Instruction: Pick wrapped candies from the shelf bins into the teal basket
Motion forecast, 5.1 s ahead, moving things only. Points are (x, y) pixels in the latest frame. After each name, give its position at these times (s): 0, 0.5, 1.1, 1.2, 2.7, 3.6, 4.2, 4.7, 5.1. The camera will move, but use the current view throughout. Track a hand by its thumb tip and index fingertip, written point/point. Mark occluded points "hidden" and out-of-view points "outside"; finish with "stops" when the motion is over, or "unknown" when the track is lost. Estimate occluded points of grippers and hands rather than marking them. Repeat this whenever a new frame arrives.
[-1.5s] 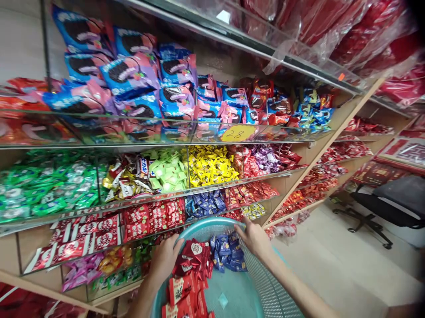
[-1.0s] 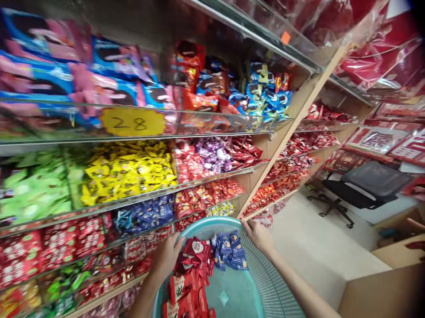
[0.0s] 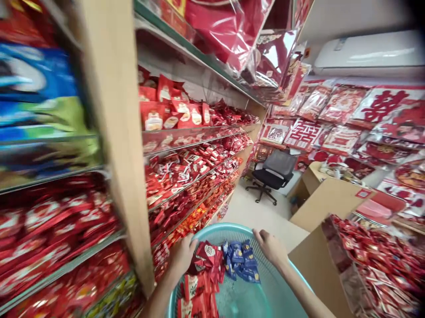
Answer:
teal plastic basket: (236, 281) (245, 226) (276, 198) (275, 196) (263, 178) (257, 184) (253, 189) (253, 190) (251, 192)
left hand: (195, 239)/(195, 245) (222, 200)/(219, 204) (262, 175)/(258, 182) (262, 174)/(257, 181) (248, 165)/(244, 169) (239, 171)/(238, 175) (234, 175)/(232, 179) stops
right hand: (255, 231)/(258, 241) (260, 200)/(263, 209) (270, 175)/(272, 181) (270, 174)/(272, 179) (252, 160)/(249, 164) (259, 182)/(246, 176) (247, 190)/(239, 185) (244, 190)/(238, 186) (242, 191)/(238, 190)

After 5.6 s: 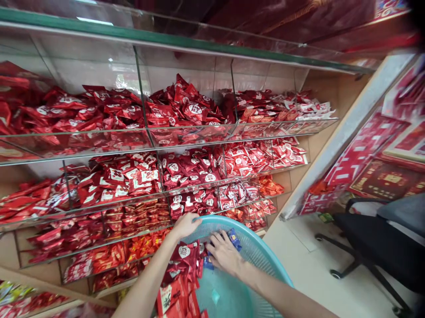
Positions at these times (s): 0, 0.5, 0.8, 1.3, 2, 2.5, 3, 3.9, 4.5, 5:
teal plastic basket: (222, 274) (227, 273) (221, 270) (218, 273) (215, 267) (217, 275) (220, 272) (223, 272) (223, 261) (223, 248)
left hand: (202, 219)/(200, 224) (204, 222)/(203, 226) (201, 221)/(199, 227) (198, 222)/(197, 225) (194, 221)/(194, 224) (194, 223)/(193, 228) (195, 222)/(195, 225) (196, 222)/(195, 226) (196, 219)/(195, 224) (195, 214)/(195, 218)
right hand: (210, 259)/(208, 248) (209, 261)/(208, 247) (204, 247)/(206, 242) (208, 202)/(207, 200) (200, 193)/(201, 195) (205, 197)/(208, 201) (218, 213)/(218, 215) (205, 194)/(207, 198) (205, 200)/(206, 198) (215, 174)/(215, 177)

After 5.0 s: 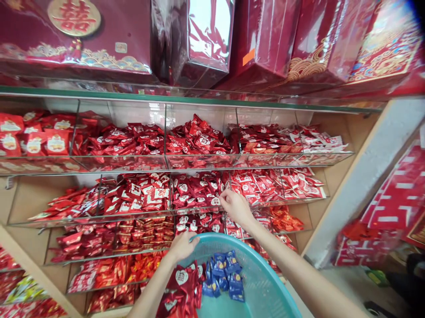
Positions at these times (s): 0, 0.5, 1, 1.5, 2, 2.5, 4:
teal plastic basket: (224, 284) (221, 288) (220, 298) (215, 299) (214, 301) (213, 298) (207, 299)
maroon candy packet with round white label: hidden hidden (206, 194) (202, 221) (193, 262) (192, 263) (169, 268)
left hand: (199, 237)/(198, 242) (196, 237)/(196, 242) (197, 237)/(196, 240) (195, 235)/(195, 242) (196, 232)/(195, 245) (196, 232)/(193, 245) (191, 232)/(189, 243)
right hand: (220, 198)/(220, 201) (213, 186)/(213, 187) (212, 187)/(213, 192) (213, 225)/(213, 232) (202, 272)/(202, 274) (204, 275)/(202, 274) (207, 201)/(206, 204)

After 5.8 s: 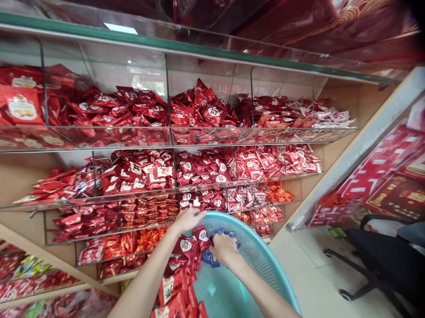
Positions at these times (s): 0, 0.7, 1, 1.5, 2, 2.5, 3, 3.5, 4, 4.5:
teal plastic basket: (220, 272) (218, 258) (217, 255) (213, 251) (214, 251) (214, 257) (214, 264) (217, 262) (216, 256) (214, 255)
maroon candy packet with round white label: hidden hidden hidden hidden (212, 170) (196, 222) (196, 233) (195, 233) (191, 232) (191, 232)
left hand: (207, 211)/(200, 221) (197, 211)/(196, 219) (194, 212)/(193, 219) (191, 211)/(189, 220) (191, 208)/(190, 217) unknown
right hand: (213, 245)/(214, 244) (211, 215)/(218, 222) (216, 171)/(216, 171) (206, 160)/(205, 161) (217, 180)/(214, 176) (210, 232)/(204, 229) (208, 240)/(203, 241) (207, 244)/(200, 241) (217, 209)/(209, 203) (206, 169)/(203, 168)

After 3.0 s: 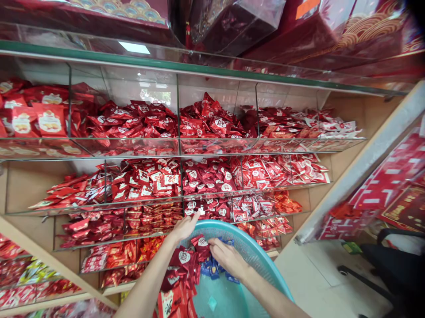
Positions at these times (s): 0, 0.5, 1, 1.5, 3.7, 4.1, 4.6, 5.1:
teal plastic basket: (220, 277) (224, 275) (223, 269) (220, 267) hidden (223, 256) (217, 245) (219, 247)
maroon candy packet with round white label: hidden hidden hidden (208, 176) (194, 245) (190, 243) stops
right hand: (214, 251)/(208, 252) (213, 255)/(206, 252) (224, 219)/(215, 212) (212, 177)/(209, 177) (201, 229)/(207, 244) (202, 178)/(195, 172) (197, 177)/(184, 172) (197, 174)/(193, 170)

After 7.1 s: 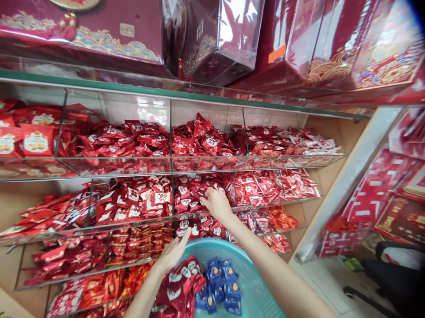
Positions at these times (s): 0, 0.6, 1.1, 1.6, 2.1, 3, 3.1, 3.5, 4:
teal plastic basket: (219, 287) (218, 288) (220, 297) (224, 302) (229, 307) (234, 301) (234, 301) (234, 303) (232, 300)
maroon candy packet with round white label: (203, 193) (207, 190) (210, 228) (214, 251) (217, 263) (205, 262) (205, 262) (205, 265) (203, 265)
left hand: (188, 233)/(188, 242) (187, 232)/(187, 239) (193, 230)/(189, 239) (201, 230)/(197, 249) (208, 233)/(204, 252) (210, 231)/(206, 248) (209, 231)/(206, 247) (210, 232)/(205, 246) (207, 231)/(204, 244)
right hand: (202, 198)/(205, 198) (211, 186)/(210, 190) (222, 223)/(221, 227) (217, 244)/(215, 247) (218, 253)/(216, 254) (207, 252)/(206, 262) (207, 254)/(205, 264) (206, 261)/(200, 262) (210, 252)/(207, 252)

